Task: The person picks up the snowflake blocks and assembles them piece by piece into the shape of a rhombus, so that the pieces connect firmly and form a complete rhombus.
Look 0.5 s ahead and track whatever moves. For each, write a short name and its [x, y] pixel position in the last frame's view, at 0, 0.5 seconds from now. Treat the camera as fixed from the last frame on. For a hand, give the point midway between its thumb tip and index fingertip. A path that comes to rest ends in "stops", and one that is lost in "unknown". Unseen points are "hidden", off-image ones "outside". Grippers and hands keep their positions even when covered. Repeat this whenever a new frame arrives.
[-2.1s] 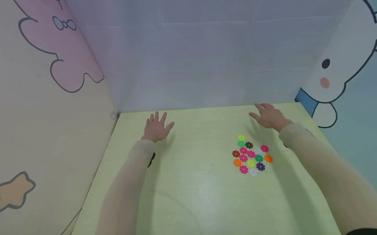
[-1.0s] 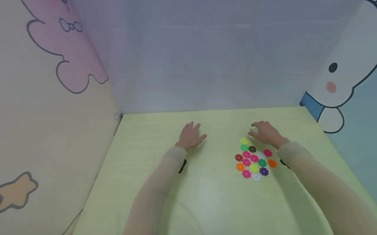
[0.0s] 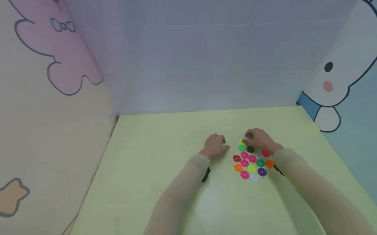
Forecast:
left hand: [225, 145] [238, 148]

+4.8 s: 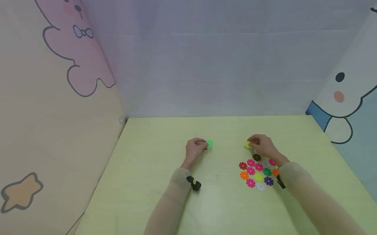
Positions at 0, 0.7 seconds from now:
yellow snowflake block: [248, 144] [234, 143]
right hand: [248, 142] [235, 142]

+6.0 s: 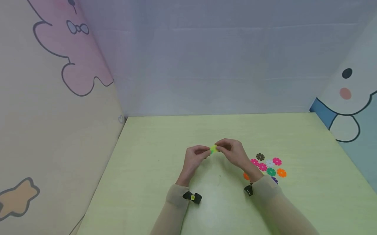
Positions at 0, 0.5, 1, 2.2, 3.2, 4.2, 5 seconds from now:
dark brown snowflake block: [260, 157] [260, 157] [260, 157] [260, 156] [260, 153] [226, 146] [217, 147]
right hand: [214, 147] [214, 148] [226, 146] [258, 155] [259, 152] [226, 145] [217, 147]

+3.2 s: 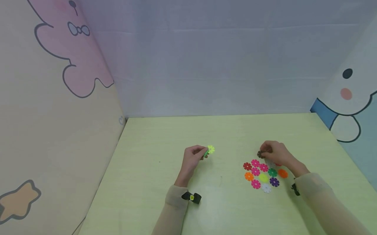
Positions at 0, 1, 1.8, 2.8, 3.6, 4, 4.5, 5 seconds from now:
dark brown snowflake block: [261, 154] [227, 147] [218, 148] [218, 150] [218, 151] [217, 151] [215, 149] [214, 149]
right hand: [260, 152] [227, 146] [218, 148] [219, 151] [218, 152] [218, 151] [216, 151] [213, 149]

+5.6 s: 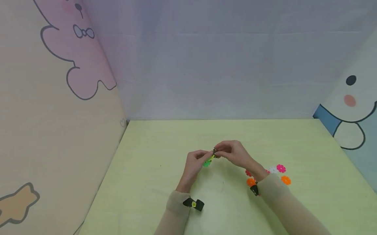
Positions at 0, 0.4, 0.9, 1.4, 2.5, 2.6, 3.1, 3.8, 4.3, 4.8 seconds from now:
pink snowflake block: [281, 168] [281, 168] [281, 168] [281, 168] [281, 168] [281, 168] [281, 167] [281, 167] [274, 161] [243, 152]
right hand: [214, 152] [212, 153] [218, 150] [235, 150] [275, 165] [276, 166] [278, 167] [279, 168] [273, 159] [243, 151]

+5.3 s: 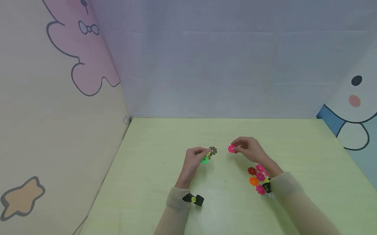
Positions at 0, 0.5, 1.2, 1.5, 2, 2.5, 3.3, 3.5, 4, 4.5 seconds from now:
pink snowflake block: [232, 149] [224, 148] [220, 149] [220, 149] [220, 149] [220, 149] [218, 151] stops
right hand: [231, 147] [223, 147] [219, 148] [219, 148] [219, 150] [219, 150] [217, 151] stops

